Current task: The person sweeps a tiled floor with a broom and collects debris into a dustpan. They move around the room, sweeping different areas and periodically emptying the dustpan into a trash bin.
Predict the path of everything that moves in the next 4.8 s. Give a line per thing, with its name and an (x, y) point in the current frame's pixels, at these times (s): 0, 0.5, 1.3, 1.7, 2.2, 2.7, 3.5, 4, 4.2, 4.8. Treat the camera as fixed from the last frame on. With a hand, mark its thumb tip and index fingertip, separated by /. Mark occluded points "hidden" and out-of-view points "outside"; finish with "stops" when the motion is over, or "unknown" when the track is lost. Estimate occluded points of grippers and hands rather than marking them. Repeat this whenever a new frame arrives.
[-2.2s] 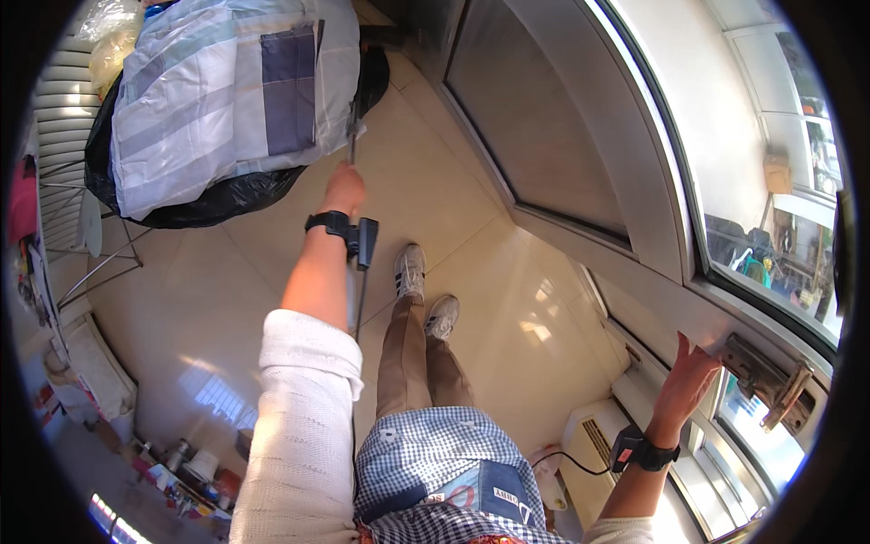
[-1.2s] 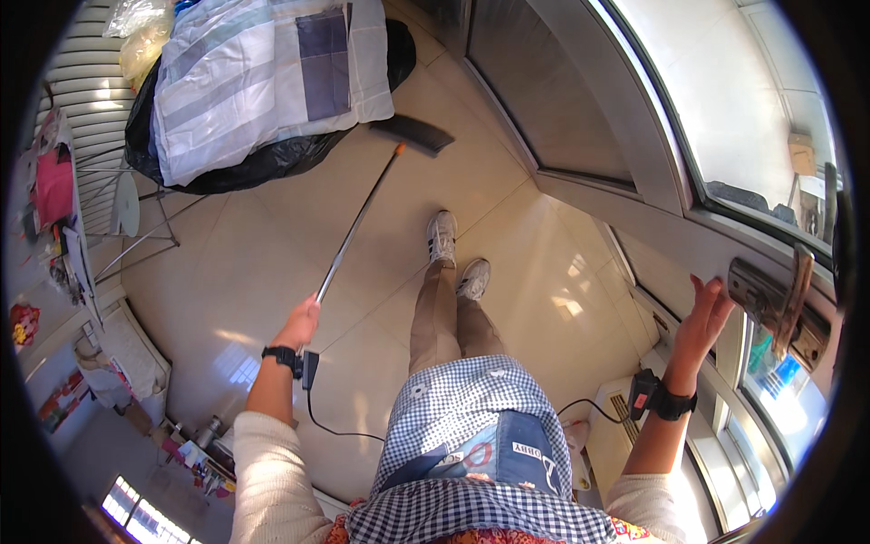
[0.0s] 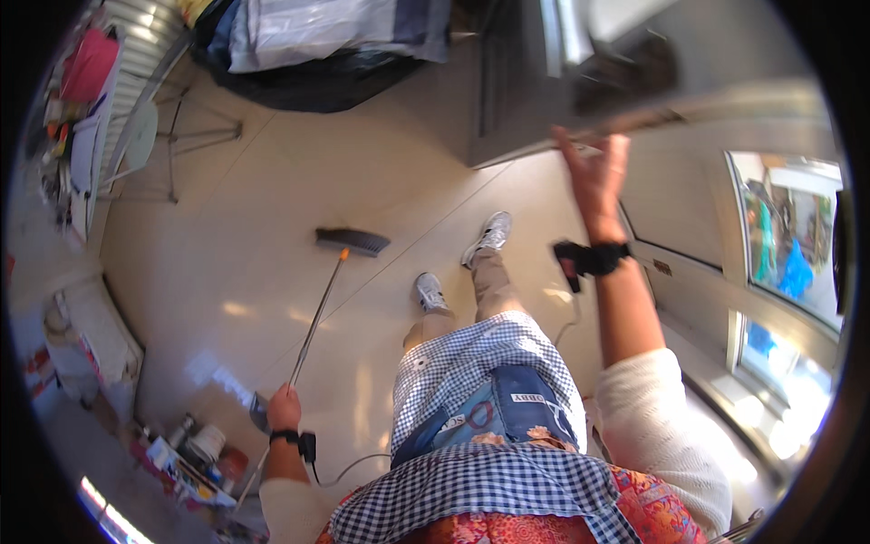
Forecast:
broom with grey head and metal handle: (315, 324) (419, 277) (509, 132) (489, 216) (525, 173) (419, 315) (452, 358) (632, 347) (637, 332) (495, 355)
aluminium glass door with lever handle: (585, 68) outside (455, 9) stops
left hand: (294, 387)/(292, 389) (374, 333)/(372, 314) (500, 184)/(491, 173) (474, 320)/(464, 300) (497, 229)/(495, 211) (390, 408)/(384, 390) (416, 426)/(413, 411) (609, 353)/(613, 344) (619, 339)/(620, 330) (468, 411)/(463, 401)
right hand: (561, 134)/(588, 135) (459, 136)/(503, 96) (624, 296)/(623, 289) (618, 283)/(615, 278) (624, 267)/(621, 260) (602, 332)/(600, 326) (605, 398)/(605, 392) (620, 422)/(621, 418) (614, 429)/(615, 425) (612, 425)/(612, 421)

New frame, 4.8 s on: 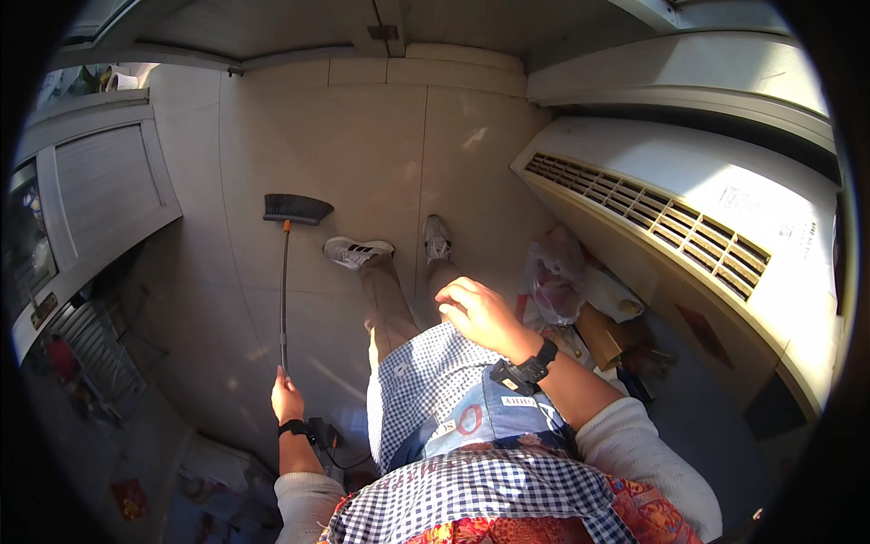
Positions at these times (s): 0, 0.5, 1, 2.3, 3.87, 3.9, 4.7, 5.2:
broom with grey head and metal handle: (283, 302) (425, 211) (348, 253) (343, 313) (281, 320) (278, 319) (233, 294) (196, 134)
left hand: (281, 371)/(278, 363) (378, 292)/(381, 268) (323, 331)/(320, 311) (356, 412)/(346, 398) (320, 389)/(315, 384) (318, 392)/(314, 387) (243, 378)/(240, 373) (212, 189)/(205, 184)
right hand: (448, 307)/(445, 299) (462, 317)/(460, 310) (452, 341)/(450, 333) (503, 304)/(499, 297) (282, 130)/(284, 127) (278, 123)/(280, 121) (248, 99)/(253, 97) (253, 80)/(251, 78)

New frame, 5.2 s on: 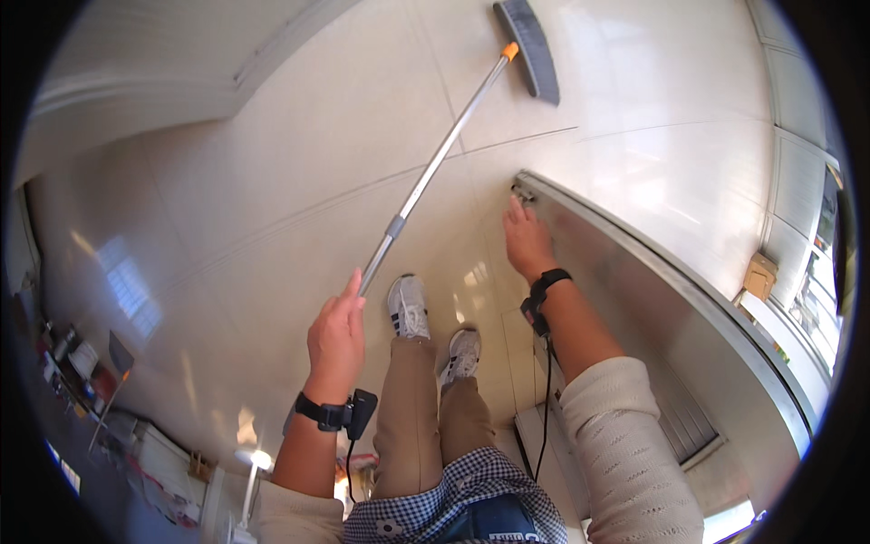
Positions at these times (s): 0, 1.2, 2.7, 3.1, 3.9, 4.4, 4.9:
broom with grey head and metal handle: (424, 180) (223, 313) (200, 364) (138, 350) hidden hidden hidden
left hand: (350, 313)/(348, 284) (224, 394)/(218, 379) (230, 447)/(222, 437) (155, 420)/(152, 409) unknown
right hand: (512, 226)/(512, 212) (452, 347)/(454, 338) (373, 422)/(372, 410) unknown

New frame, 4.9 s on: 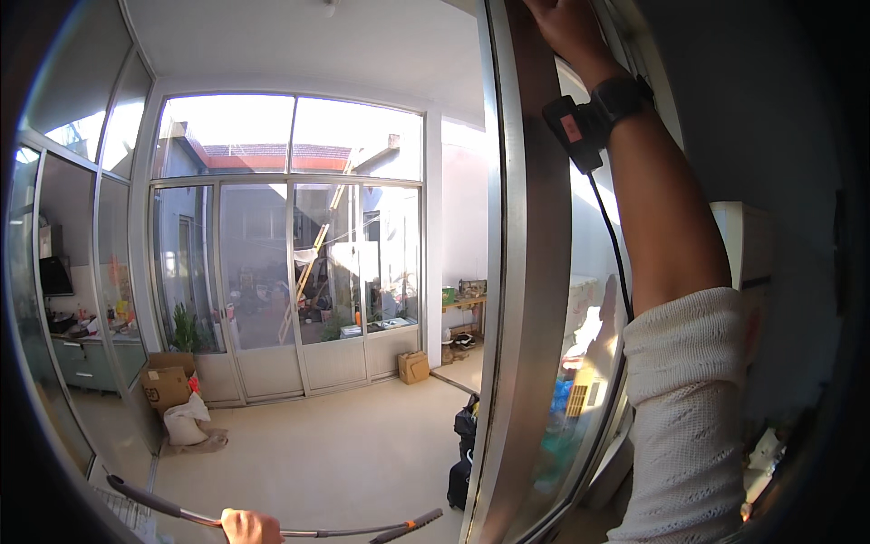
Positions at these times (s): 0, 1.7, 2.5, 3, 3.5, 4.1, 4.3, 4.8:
broom with grey head and metal handle: (310, 533) outside outside outside outside hidden outside hidden
aluminium glass door with slide bolts: (557, 299) hidden (666, 520) stops
left hand: (274, 543)/(270, 534) outside outside outside outside outside outside outside

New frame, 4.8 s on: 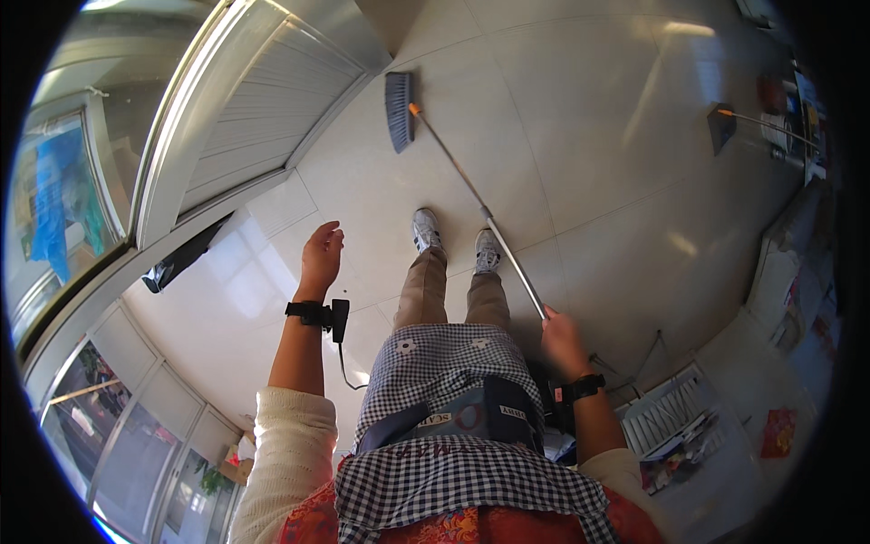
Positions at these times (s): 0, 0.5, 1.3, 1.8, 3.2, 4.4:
broom with grey head and metal handle: (483, 207) (460, 262) (542, 287) (612, 237) (340, 77) (416, 51)
aluminium glass door with slide bolts: (197, 109) (197, 109) (197, 109) (197, 109) (229, 292) (226, 245)
left hand: (341, 235)/(339, 227) (407, 243)/(405, 236) (440, 238)/(434, 231) (444, 144)/(434, 110) (449, 99)/(438, 84) (466, 68)/(441, 55)
right hand: (543, 320)/(540, 307) (527, 391)/(530, 373) (599, 391)/(600, 378) (647, 368)/(647, 356) (437, 69)/(433, 72) (532, 94)/(518, 87)

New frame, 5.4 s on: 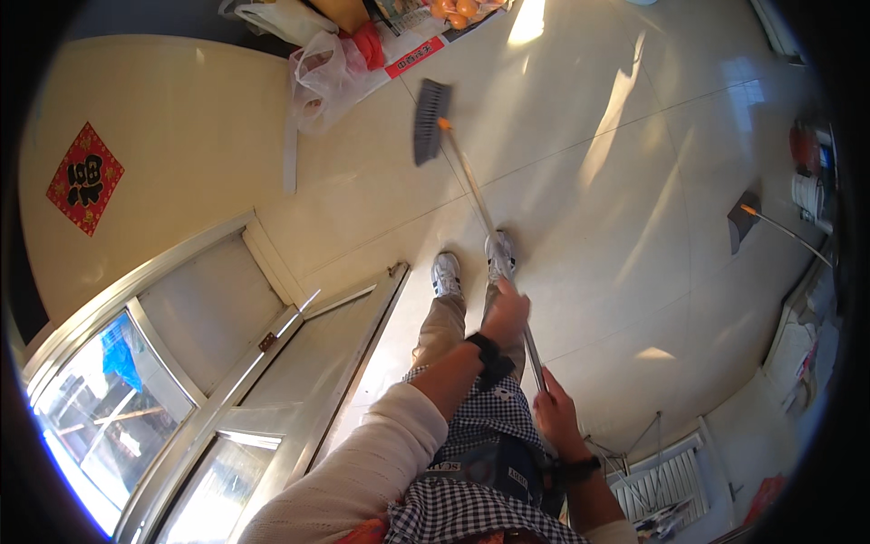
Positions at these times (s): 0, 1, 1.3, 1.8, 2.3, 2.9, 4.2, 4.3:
broom with grey head and metal handle: (489, 231) (588, 236) (536, 145) (603, 172) (623, 125) (608, 76) (458, 345) (470, 341)
left hand: (521, 312)/(513, 304) (581, 334)/(566, 299) (530, 197)/(518, 188) (596, 254)/(586, 233) (604, 186)/(592, 174) (571, 130)/(553, 135) (581, 98)/(570, 91) (590, 88)/(579, 81)
right hand: (540, 397)/(543, 370) (563, 421)/(566, 397) (540, 300)/(543, 278) (590, 365)/(586, 340) (604, 254)/(602, 240) (595, 190)/(598, 182) (439, 301)/(438, 300) (453, 290)/(450, 289)

